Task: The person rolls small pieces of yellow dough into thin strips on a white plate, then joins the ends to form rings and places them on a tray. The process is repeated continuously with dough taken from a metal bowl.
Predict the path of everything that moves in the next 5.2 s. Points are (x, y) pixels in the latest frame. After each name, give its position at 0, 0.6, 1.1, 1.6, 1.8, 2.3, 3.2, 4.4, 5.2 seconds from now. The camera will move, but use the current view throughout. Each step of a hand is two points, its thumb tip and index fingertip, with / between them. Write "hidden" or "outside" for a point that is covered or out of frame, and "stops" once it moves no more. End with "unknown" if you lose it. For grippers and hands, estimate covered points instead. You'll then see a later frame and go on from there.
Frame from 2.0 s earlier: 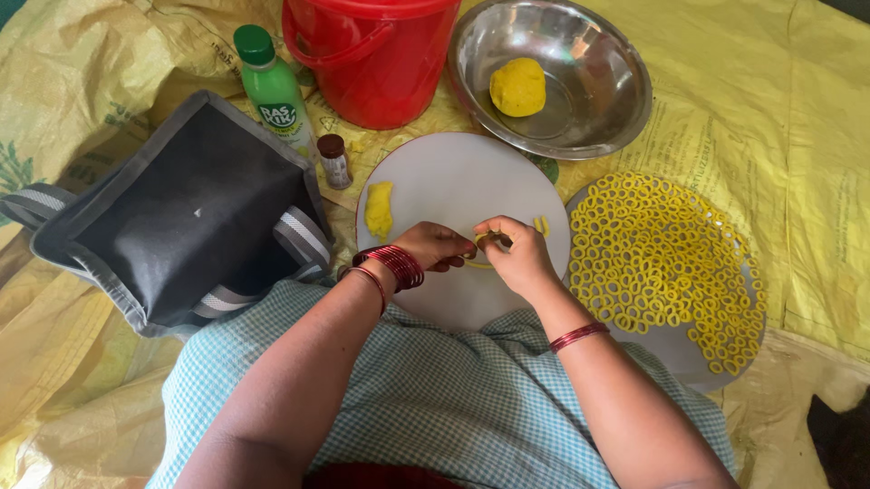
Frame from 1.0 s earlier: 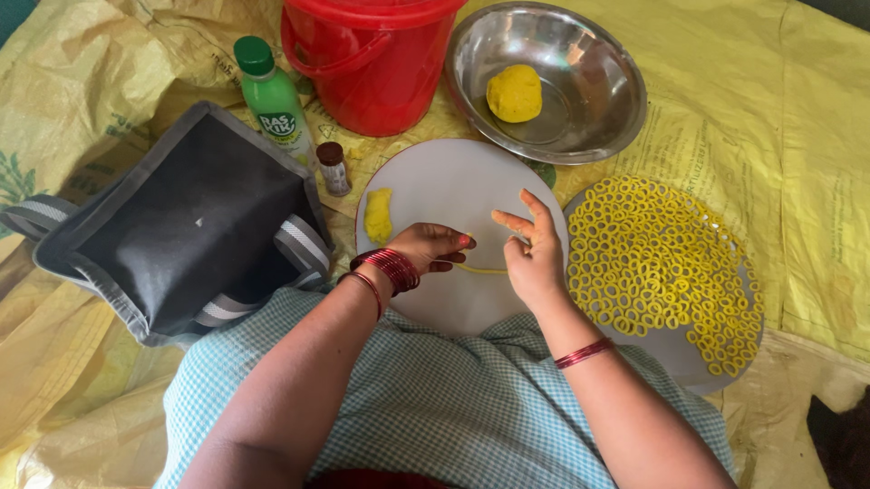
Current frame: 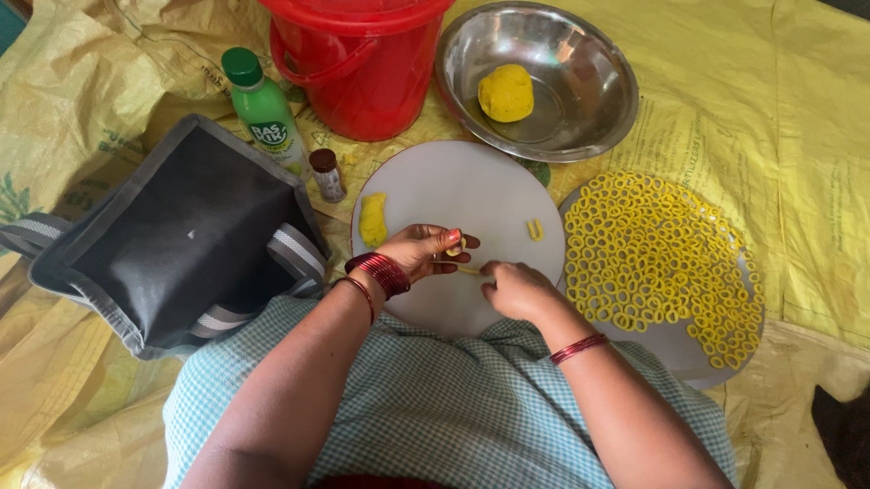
yellow dough strip: (472, 270) (472, 270) (472, 270) (472, 270) (472, 270) (477, 266) (464, 254) (450, 252) (468, 273)
small yellow dough ring: (455, 246) (468, 239) (471, 247) (540, 231) (552, 253) (551, 257) (549, 264) stops
left hand: (457, 231)/(471, 244) (462, 236)/(470, 242) (466, 232)/(468, 247) (469, 233)/(469, 239) (465, 235)/(467, 239) (444, 234)/(442, 232) (459, 276)/(453, 270) (454, 233)/(461, 236) (459, 249)/(458, 256)
right hand: (484, 288)/(487, 271) (494, 276)/(483, 264) (487, 253)/(479, 229) (544, 235)/(550, 212) (555, 254)/(560, 236) (544, 241)/(544, 228) (464, 266)/(463, 259) (463, 261)/(453, 251) (471, 250)/(464, 229)

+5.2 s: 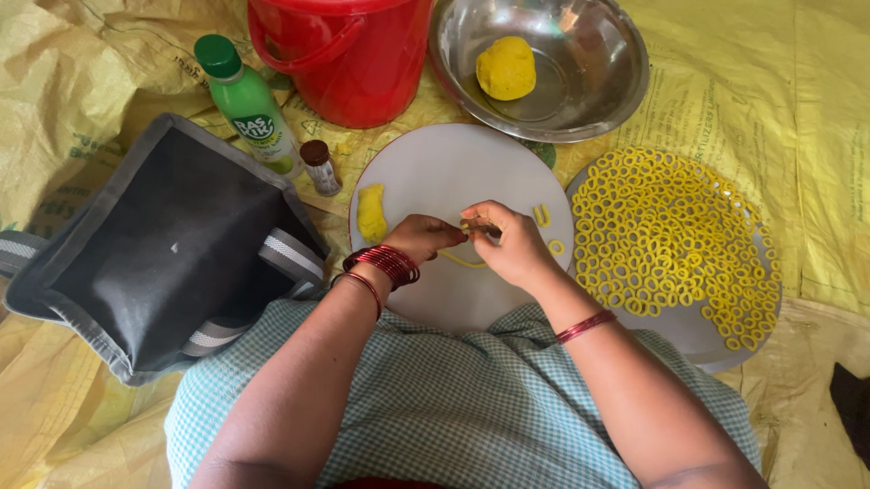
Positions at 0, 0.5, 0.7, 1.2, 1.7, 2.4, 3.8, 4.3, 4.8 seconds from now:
small yellow dough ring: (465, 227) (459, 225) (463, 231) (450, 229) (456, 235) (470, 231) hidden (559, 248) (559, 248)
left hand: (462, 235)/(461, 242) (450, 205)/(457, 216) (466, 215)/(468, 228) (448, 204)/(470, 221) (447, 204)/(467, 222) (462, 216)/(462, 228) (457, 212)/(461, 220) (456, 217)/(458, 226) (467, 265)/(466, 256)
right hand: (475, 236)/(467, 214) (488, 226)/(481, 184) (510, 217)/(505, 182) (504, 220)/(490, 201) (496, 225)/(481, 210) (479, 235)/(467, 220) (519, 242)/(514, 227) (487, 273)/(486, 266) (483, 252)/(473, 250)

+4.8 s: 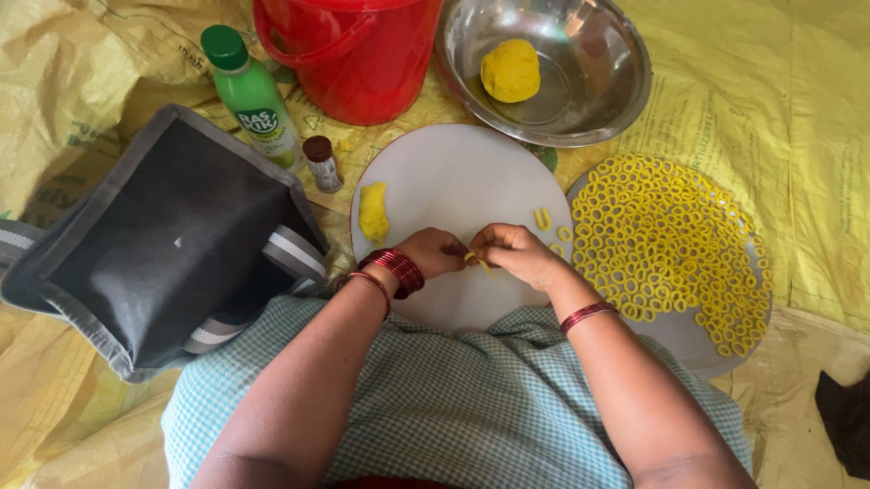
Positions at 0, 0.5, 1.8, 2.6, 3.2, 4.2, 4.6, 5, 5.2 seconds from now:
yellow dough strip: (474, 257) (457, 256) (464, 243) (495, 261) stops
small yellow dough ring: hidden hidden hidden (473, 238) (459, 234) (467, 232) (460, 237) (451, 238) (458, 233)
left hand: (463, 266)/(463, 257) (470, 244)/(462, 261) (470, 222)/(470, 235) (471, 239)/(466, 256) (452, 206)/(456, 234) (463, 222)/(469, 232) (456, 204)/(476, 233) stops
right hand: (480, 253)/(470, 250) (468, 254)/(462, 245) (466, 250)/(456, 242) (480, 240)/(472, 230) (482, 240)/(465, 218) (477, 293)/(466, 277) stops

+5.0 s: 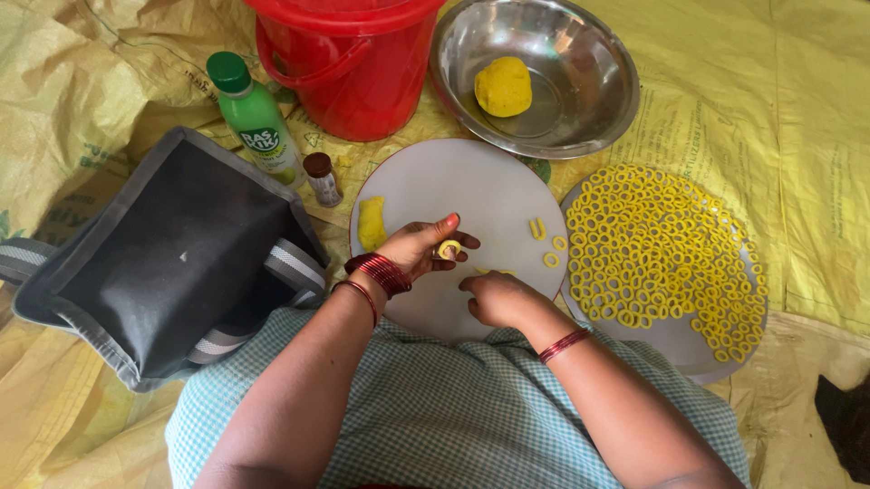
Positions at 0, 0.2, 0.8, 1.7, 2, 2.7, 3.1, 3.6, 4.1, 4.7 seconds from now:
yellow dough strip: (493, 272) (493, 272) (493, 272) (493, 272) (493, 272) (493, 272) (493, 272) (493, 272) (493, 272) (478, 259)
small yellow dough ring: (449, 250) (456, 245) (467, 232) (461, 243) (466, 237) (495, 223) (572, 239) (557, 276) stops
left hand: (452, 216)/(470, 241) (453, 216)/(473, 239) (464, 244)/(475, 233) (450, 216)/(474, 238) (454, 224)/(463, 238) (463, 228)/(462, 240) (451, 217)/(451, 231) (443, 214)/(451, 224) (443, 215)/(455, 228) (456, 246)/(448, 257)
right hand: (475, 304)/(463, 288) (475, 304)/(463, 288) (475, 304)/(464, 287) (477, 301)/(467, 283) (483, 246)/(467, 224) (506, 224)/(504, 207) (575, 234)/(572, 223) (567, 277)/(553, 267) (546, 262)/(543, 256) (481, 267)/(480, 258)

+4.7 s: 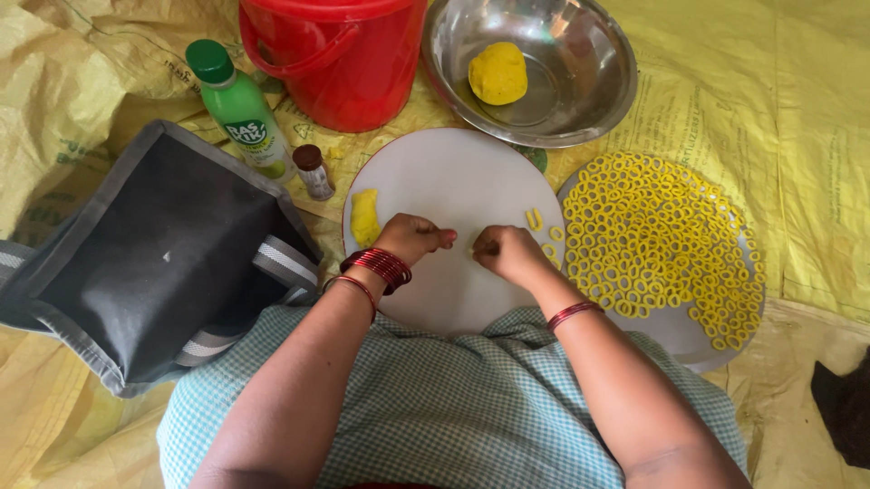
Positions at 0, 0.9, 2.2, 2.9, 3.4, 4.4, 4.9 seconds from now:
yellow dough strip: (474, 251) (464, 244) (455, 230) (454, 218) stops
left hand: (452, 237)/(444, 248) (464, 267)/(457, 269) (455, 226)/(455, 230) (452, 226)/(455, 225) (452, 230)/(455, 224) (452, 230)/(454, 223) (454, 240)/(453, 223)
right hand: (478, 258)/(476, 249) (473, 233)/(472, 229) (458, 245)/(455, 241) (463, 236)/(453, 239) stops

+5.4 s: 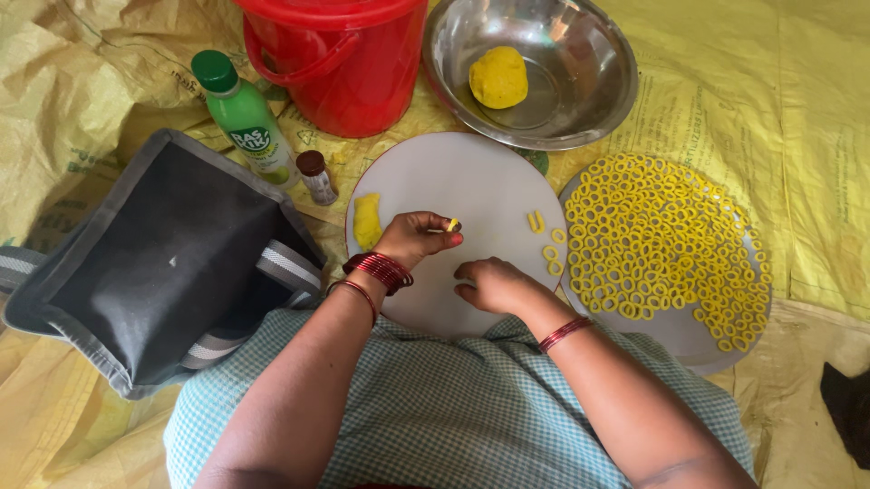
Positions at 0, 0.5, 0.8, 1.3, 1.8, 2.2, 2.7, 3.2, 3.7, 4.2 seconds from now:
yellow dough strip: (453, 225) (453, 232) (446, 232) (434, 239) (445, 251) (457, 243) (455, 238) (457, 242) stops
left hand: (457, 239)/(454, 233) (451, 217)/(455, 232) (446, 213)/(448, 229) (442, 219)/(442, 229) (439, 216)/(447, 232) (457, 249)/(458, 243) (455, 245)/(451, 245) (459, 252)/(455, 253) (458, 252)/(460, 250) (458, 244)/(457, 252)
right hand: (458, 292)/(458, 278) (458, 293)/(457, 278) (458, 294)/(457, 278) (458, 294)/(456, 278) (466, 244)/(458, 239) (466, 242)/(462, 240) (464, 240)/(458, 241) stops

